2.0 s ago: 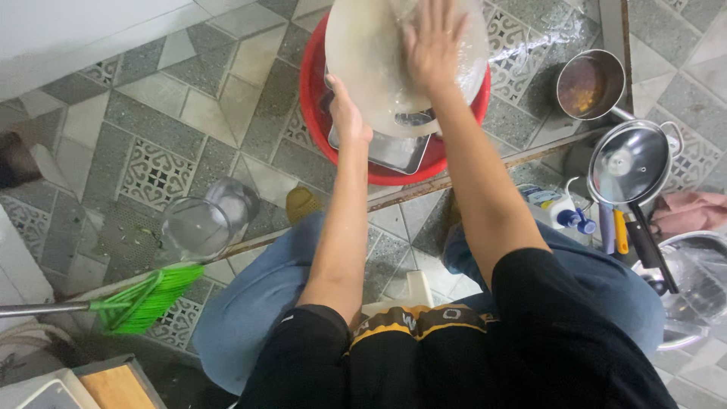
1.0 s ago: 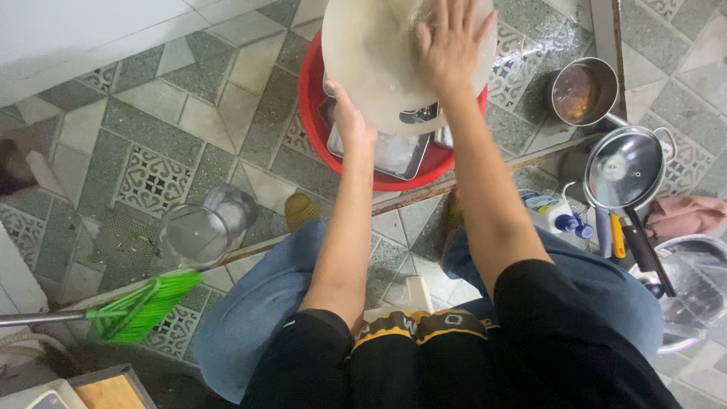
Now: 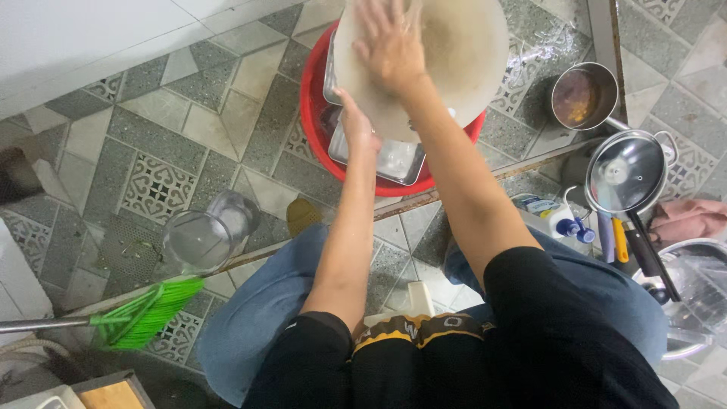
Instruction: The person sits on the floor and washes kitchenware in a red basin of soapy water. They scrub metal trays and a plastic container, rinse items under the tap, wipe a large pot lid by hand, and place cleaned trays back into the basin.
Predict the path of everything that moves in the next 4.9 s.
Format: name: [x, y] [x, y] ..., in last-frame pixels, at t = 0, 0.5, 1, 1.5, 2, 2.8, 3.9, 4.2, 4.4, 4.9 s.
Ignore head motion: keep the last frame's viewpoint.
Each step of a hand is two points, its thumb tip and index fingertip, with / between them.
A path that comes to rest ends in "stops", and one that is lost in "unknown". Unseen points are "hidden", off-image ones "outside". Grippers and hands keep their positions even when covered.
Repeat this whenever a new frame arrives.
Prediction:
round white cutting board: [420, 53] [400, 49] [425, 60] [411, 63] [393, 51] [378, 58] [365, 78] [405, 59] [416, 75] [420, 98]
left hand: [331, 78]/[359, 77] [318, 74]/[345, 66] [336, 77]/[362, 80] [328, 74]/[355, 74] [312, 68]/[338, 62] [443, 65]/[422, 16] [445, 61]/[464, 13] [386, 45]/[354, 12] [409, 46]/[398, 39] [407, 44]/[416, 52]
right hand: [346, 36]/outside [394, 78]/[405, 28] [347, 30]/outside [399, 41]/outside [365, 97]/[372, 43] [468, 45]/[432, 31] [465, 45]/[425, 31] [479, 44]/[455, 31] [454, 71]/[452, 53] [447, 140]/[443, 114]

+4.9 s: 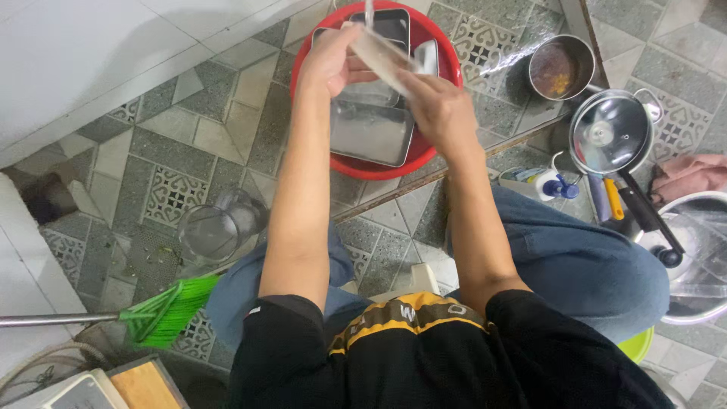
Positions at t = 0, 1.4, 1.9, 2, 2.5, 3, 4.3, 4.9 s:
round white cutting board: [384, 61] [392, 35] [395, 41] [389, 45] [362, 31] outside [370, 38] [391, 25]
left hand: [365, 13]/[377, 23] [340, 28]/[344, 12] [339, 36]/[341, 17] [333, 37]/[332, 16] [316, 33]/[306, 9] outside [325, 59]/[325, 44] [426, 42]/[430, 0]
right hand: [414, 98]/[405, 72] [398, 21]/outside unknown

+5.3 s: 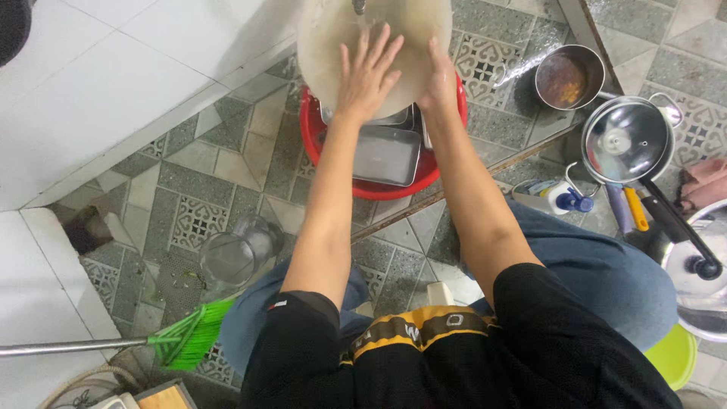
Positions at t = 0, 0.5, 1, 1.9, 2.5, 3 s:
round white cutting board: [375, 48] [321, 69] [342, 72] [454, 102] [524, 67] [563, 35]
left hand: [411, 63]/[413, 14] [410, 37]/outside [414, 78]/[415, 36] [384, 64]/[343, 24] outside [459, 32]/outside
right hand: [431, 16]/outside [410, 29]/[375, 22] [408, 30]/[381, 25] [492, 67]/[486, 48] [594, 47]/[593, 16] [664, 30]/[656, 2]

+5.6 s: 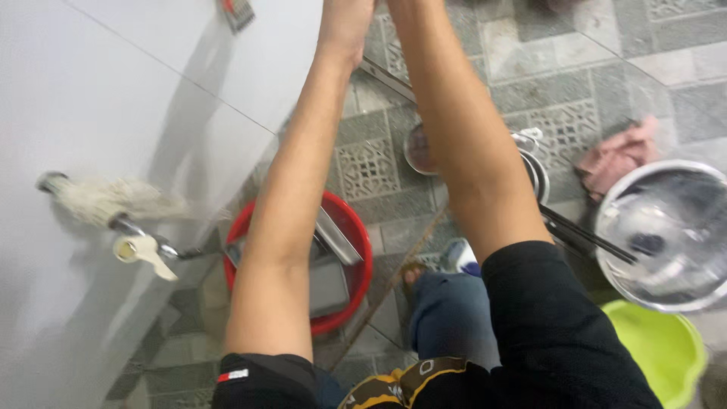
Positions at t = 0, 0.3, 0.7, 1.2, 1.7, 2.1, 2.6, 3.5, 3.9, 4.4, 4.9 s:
glass pot lid: [504, 198] [504, 198] [504, 198] [504, 198] [495, 200] [489, 201] [486, 190] [375, 271] [377, 280] [333, 302] [334, 296]
rectangular metal tray: [324, 286] [324, 286] [324, 286] [324, 286] [324, 286] [324, 286] [324, 286] [307, 285] [309, 289] [288, 314] [288, 313]

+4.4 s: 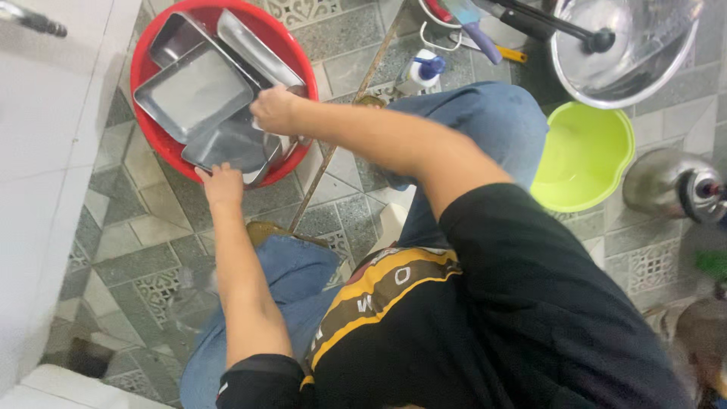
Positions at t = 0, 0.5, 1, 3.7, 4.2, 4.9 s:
glass pot lid: [278, 125] [271, 110] stops
rectangular metal tray: [193, 93] [193, 93] [193, 93] [193, 93] [173, 88] [179, 82]
rectangular metal tray: [231, 150] [236, 145] hidden [203, 130] [214, 126] [214, 129]
left hand: [237, 168]/[236, 168] [244, 155]/[242, 156] [400, 65]/[421, 31] [216, 109]/[195, 98] [215, 125]/[169, 125] [198, 108]/[163, 105]
right hand: [263, 127]/[261, 121] [496, 72]/[496, 64] [497, 53]/[507, 23] unknown

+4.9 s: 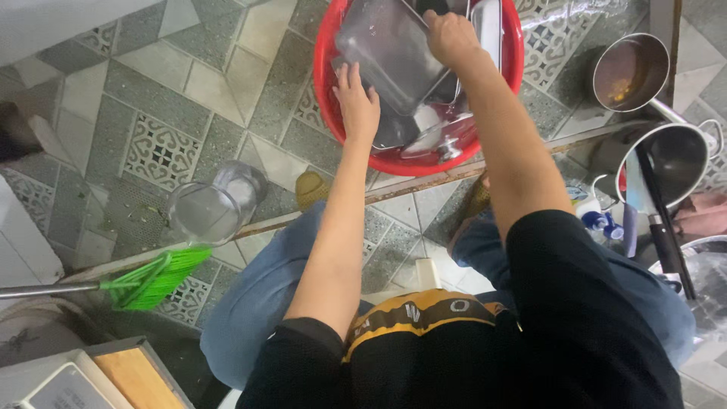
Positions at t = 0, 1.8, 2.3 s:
rectangular metal tray: [392, 50] [397, 16] [431, 28]
left hand: [376, 77]/[352, 46] outside [393, 24]/outside

